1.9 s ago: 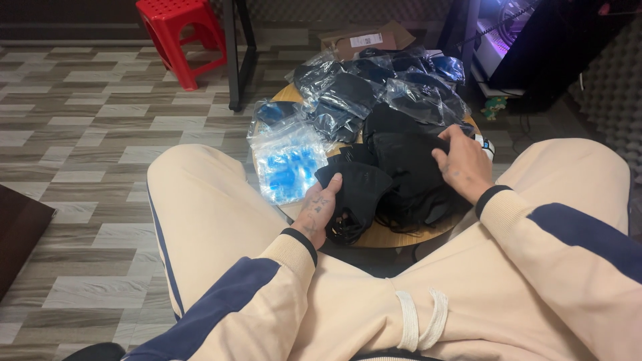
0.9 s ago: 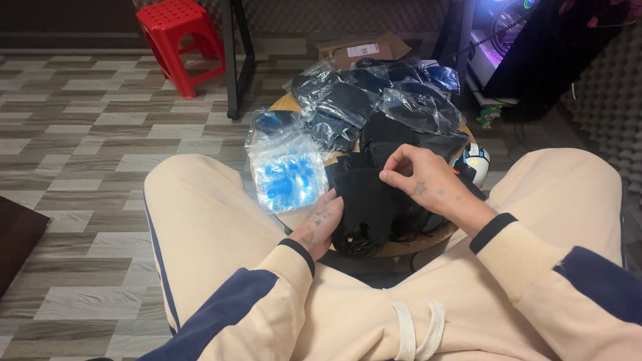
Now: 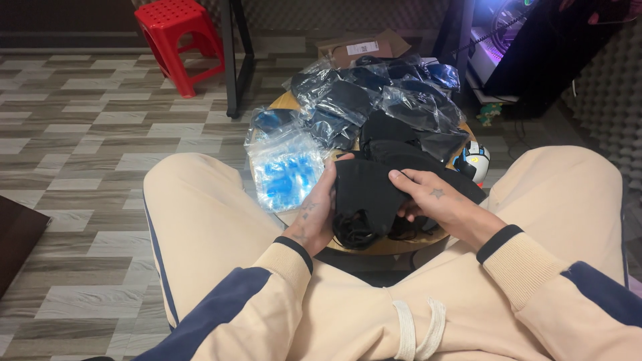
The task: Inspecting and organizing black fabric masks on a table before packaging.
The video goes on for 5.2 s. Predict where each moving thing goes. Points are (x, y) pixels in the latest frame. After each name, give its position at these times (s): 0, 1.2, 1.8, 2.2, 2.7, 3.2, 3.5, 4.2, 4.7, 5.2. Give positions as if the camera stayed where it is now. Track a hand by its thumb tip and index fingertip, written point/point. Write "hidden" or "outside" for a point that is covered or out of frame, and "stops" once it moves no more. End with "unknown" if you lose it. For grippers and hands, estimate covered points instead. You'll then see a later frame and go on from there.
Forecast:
stack of black fabric masks: (365, 196) (389, 183) (387, 185) (388, 186) (389, 188) (388, 189) (389, 192) (393, 181) (416, 129) (410, 148)
clear plastic bag: (287, 173) (290, 173) (292, 171) (290, 170) (293, 170) (292, 170) (296, 180) (298, 171) (355, 177) (371, 187)
left hand: (333, 153)/(355, 150) (284, 174)/(261, 176) (247, 181)/(253, 189) (262, 171)/(259, 170) (263, 171)/(256, 163) (279, 174)/(277, 165) (288, 166)/(284, 166) (300, 142)/(291, 139) (348, 153)/(345, 143) (382, 176)/(373, 161)
right hand: (391, 173)/(386, 186) (394, 179)/(395, 173) (383, 179)/(394, 170) (388, 180)/(397, 173) (392, 183)/(403, 176) (394, 187)/(394, 180) (394, 189)/(395, 181) (395, 176)/(399, 167) (420, 131)/(425, 125) (422, 158)/(421, 148)

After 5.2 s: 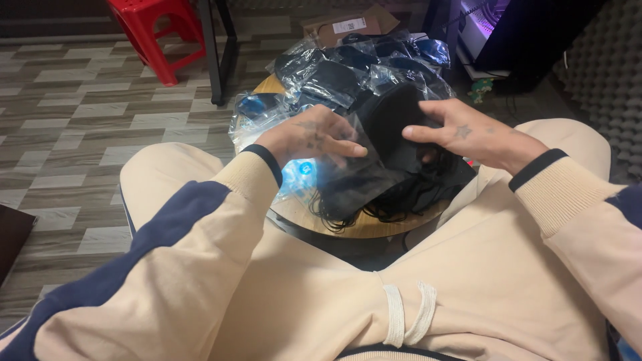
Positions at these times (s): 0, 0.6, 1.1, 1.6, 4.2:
stack of black fabric masks: (395, 126) (374, 148) (380, 145) (374, 146) hidden
clear plastic bag: (356, 168) (364, 163) (378, 149) (382, 148) hidden
left hand: (366, 156)/(357, 142) (381, 140)/(371, 133) (355, 103)/(322, 88) (368, 137)/(361, 132) (362, 166)/(355, 178)
right hand: (408, 136)/(406, 125) (397, 149)/(394, 142) (408, 142)/(409, 137) (391, 144)/(397, 132) unknown

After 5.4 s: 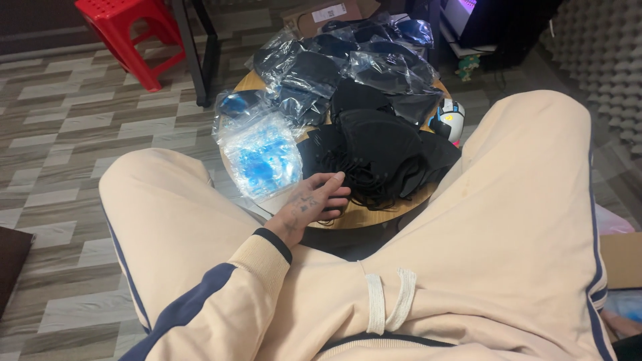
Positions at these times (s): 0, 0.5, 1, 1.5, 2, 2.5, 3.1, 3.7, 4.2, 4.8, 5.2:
stack of black fabric masks: hidden hidden hidden hidden (376, 149) (355, 184) (323, 187) (328, 184) (324, 185) (316, 183) (325, 185)
black fabric mask: hidden hidden hidden hidden hidden hidden (374, 149) (374, 149) (378, 149) (373, 180) (344, 181)
left hand: (344, 171)/(338, 177) (341, 173)/(335, 178) (327, 172)/(327, 176) (323, 173)/(322, 176) (326, 177)/(324, 179) (339, 145)/(326, 159) (317, 178)/(308, 182) (322, 171)/(307, 174) (316, 173)/(303, 176) (303, 164)/(296, 172) (305, 147)/(317, 168)

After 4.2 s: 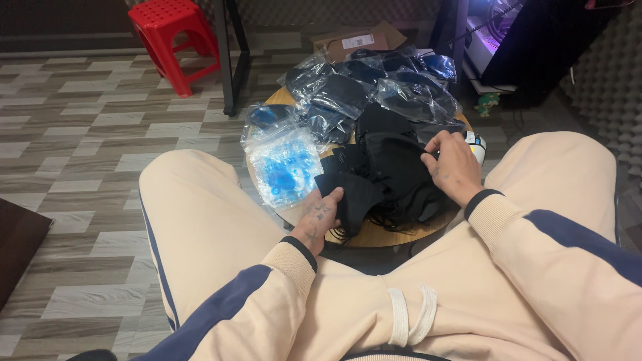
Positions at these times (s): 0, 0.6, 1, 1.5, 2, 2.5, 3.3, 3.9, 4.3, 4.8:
stack of black fabric masks: (350, 197) (343, 193) (354, 195) (364, 198) (364, 195) (350, 197) (351, 197) (346, 191) (357, 197) (365, 197)
black fabric mask: (403, 168) (398, 196) (370, 195) hidden hidden hidden hidden hidden hidden hidden
black fabric mask: hidden hidden hidden hidden hidden (396, 166) (405, 166) (368, 202) (371, 197) hidden
left hand: (345, 183)/(329, 187) (335, 173)/(324, 181) (343, 157)/(345, 179) (341, 155)/(360, 162) (334, 146)/(363, 151) (339, 175)/(330, 187) (340, 176)/(329, 188) (354, 165)/(345, 173) (356, 162)/(357, 177) (356, 154)/(349, 175)
right hand: (426, 157)/(429, 151) (405, 174)/(400, 169) (387, 180)/(389, 178) (386, 179)/(380, 188) (383, 175)/(376, 182) (404, 166)/(407, 153) (426, 148)/(429, 141) (379, 181)/(370, 176) (384, 178)/(386, 171) (385, 174)/(381, 178)

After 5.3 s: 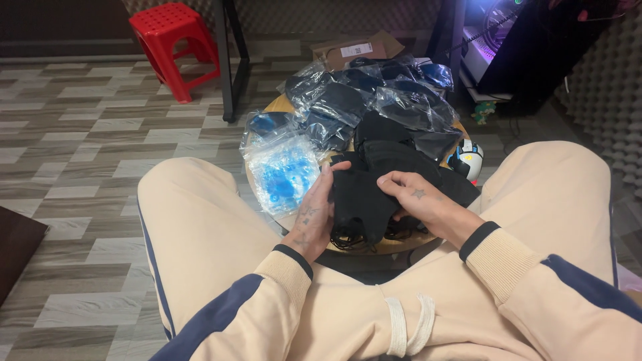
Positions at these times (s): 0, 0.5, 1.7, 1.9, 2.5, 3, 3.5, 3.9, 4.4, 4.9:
stack of black fabric masks: (362, 203) (350, 203) (348, 204) (348, 203) (338, 197) (352, 204) (362, 207) (362, 203) (359, 199) (348, 200)
black fabric mask: hidden (394, 163) (397, 173) (399, 173) (371, 205) (366, 204) hidden hidden hidden hidden
left hand: (328, 161)/(350, 160) (340, 181)/(333, 192) (336, 183)/(327, 193) (337, 183)/(329, 192) (343, 171)/(333, 183) (353, 174)/(350, 183) (356, 161)/(344, 184) (330, 162)/(349, 157) (361, 174)/(349, 182) (332, 182)/(324, 192)
right hand: (383, 181)/(375, 188) (381, 183)/(380, 184) (416, 158)/(416, 150) (420, 150)/(418, 147) (386, 180)/(379, 181) (381, 184)/(383, 181) (380, 186)/(377, 188) (376, 180)/(372, 189) (374, 176)/(371, 181) (398, 182)/(396, 177)

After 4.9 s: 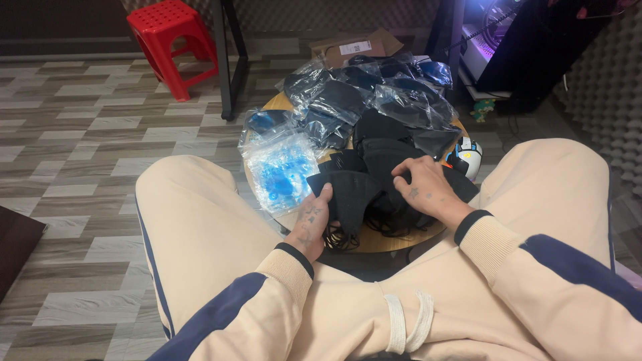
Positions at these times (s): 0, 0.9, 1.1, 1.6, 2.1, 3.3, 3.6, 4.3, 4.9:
stack of black fabric masks: (348, 198) (348, 197) (347, 198) (339, 194) (349, 201) (364, 201) (364, 199) (349, 202) (351, 200)
black fabric mask: (393, 166) (400, 171) (402, 171) (394, 187) (365, 200) hidden hidden hidden hidden
left hand: (332, 180)/(324, 190) (332, 178)/(324, 188) (332, 179)/(322, 188) (326, 177)/(319, 183) (350, 179)/(351, 182) (329, 156)/(354, 158) (328, 153)/(357, 155) (333, 182)/(323, 188) (336, 181)/(327, 187)
right hand: (398, 180)/(396, 175) (421, 155)/(420, 145) (425, 146)/(423, 141) (410, 168)/(404, 168) (388, 183)/(392, 180) (384, 179)/(376, 189) (382, 177)/(376, 188) (398, 184)/(396, 179) (403, 180)/(404, 167)

